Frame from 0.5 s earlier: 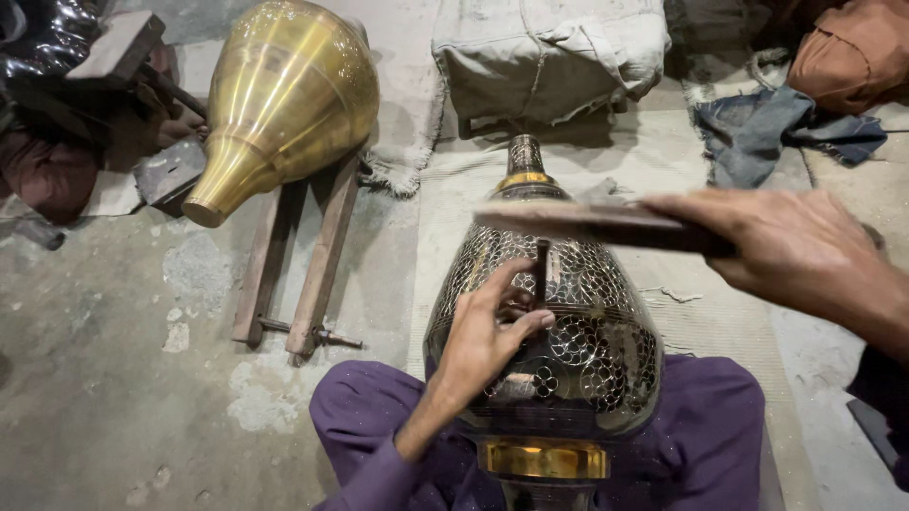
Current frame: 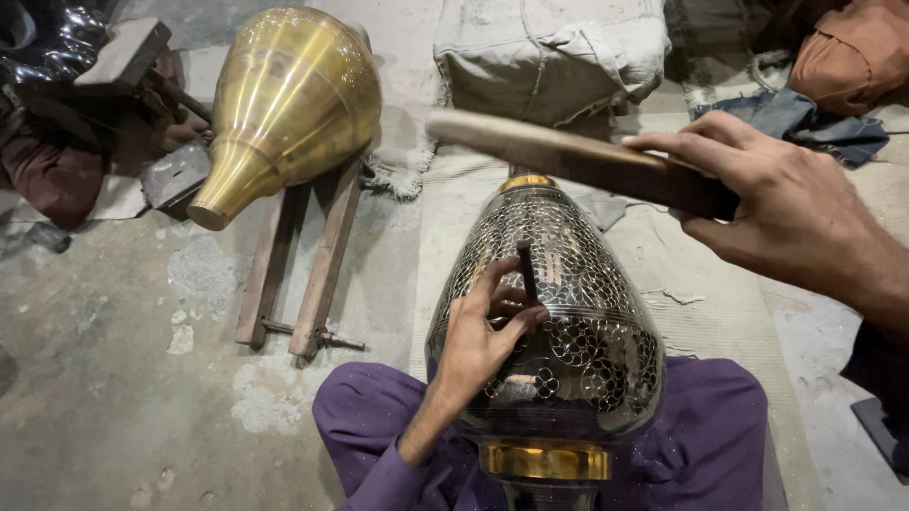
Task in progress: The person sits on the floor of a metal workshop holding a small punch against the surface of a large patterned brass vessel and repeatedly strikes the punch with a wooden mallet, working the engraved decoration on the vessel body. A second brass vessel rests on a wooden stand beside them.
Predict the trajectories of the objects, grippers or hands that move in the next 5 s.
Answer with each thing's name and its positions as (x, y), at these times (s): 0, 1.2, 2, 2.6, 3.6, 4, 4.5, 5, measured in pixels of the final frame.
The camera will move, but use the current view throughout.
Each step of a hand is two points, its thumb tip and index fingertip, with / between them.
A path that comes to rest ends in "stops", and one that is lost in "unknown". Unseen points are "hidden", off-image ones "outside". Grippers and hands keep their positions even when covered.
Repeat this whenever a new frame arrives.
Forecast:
wooden stick mallet: (625, 170) (670, 280) (703, 274) (766, 328) (692, 232) (603, 193) (644, 221) (671, 202)
small dark metal punch: (528, 274) (572, 276) (591, 290) (612, 317) (547, 279) (513, 288) (541, 284) (555, 286)
left hand: (535, 308)/(523, 262) (562, 318)/(568, 269) (571, 329)/(592, 278) (574, 334)/(619, 304) (553, 319)/(544, 270) (531, 319)/(513, 279) (551, 320)/(539, 272) (557, 328)/(553, 274)
right hand: (684, 216)/(652, 141) (732, 327)/(695, 264) (728, 325)/(728, 259) (723, 359)/(734, 318) (707, 256)/(666, 202) (673, 211)/(616, 164) (726, 259)/(670, 192) (705, 279)/(684, 200)

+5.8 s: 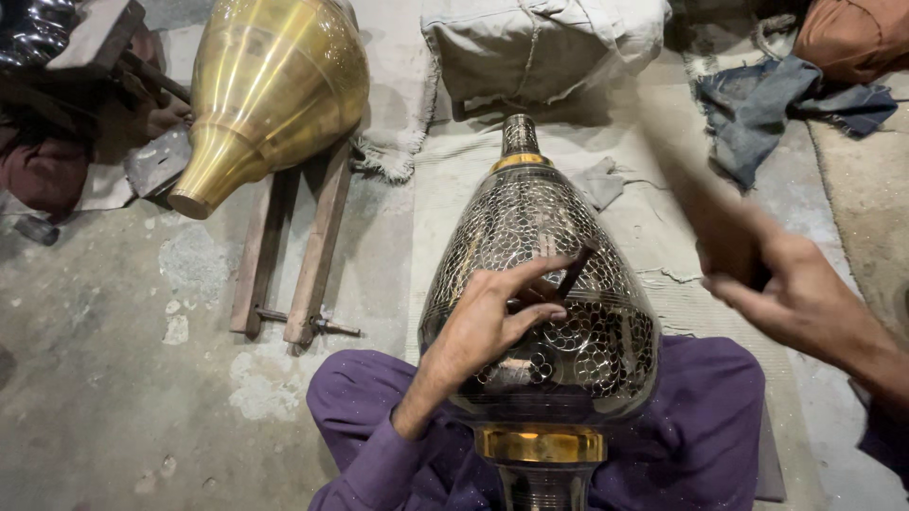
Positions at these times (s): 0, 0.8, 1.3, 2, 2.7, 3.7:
wooden stick mallet: (703, 199) (690, 255) (623, 202) (619, 215) (644, 218) (685, 272)
small dark metal punch: (572, 274) (577, 277) (529, 267) (514, 278) (534, 276) (586, 287)
left hand: (565, 312)/(575, 257) (558, 316)/(579, 267) (534, 300)/(520, 256) (534, 311)/(514, 269) (537, 306)/(523, 260) (566, 327)/(584, 275)
right hand: (713, 287)/(701, 214) (736, 300)/(734, 243) (679, 210)/(628, 170) (679, 218)/(619, 171) (689, 231)/(633, 181) (730, 320)/(724, 263)

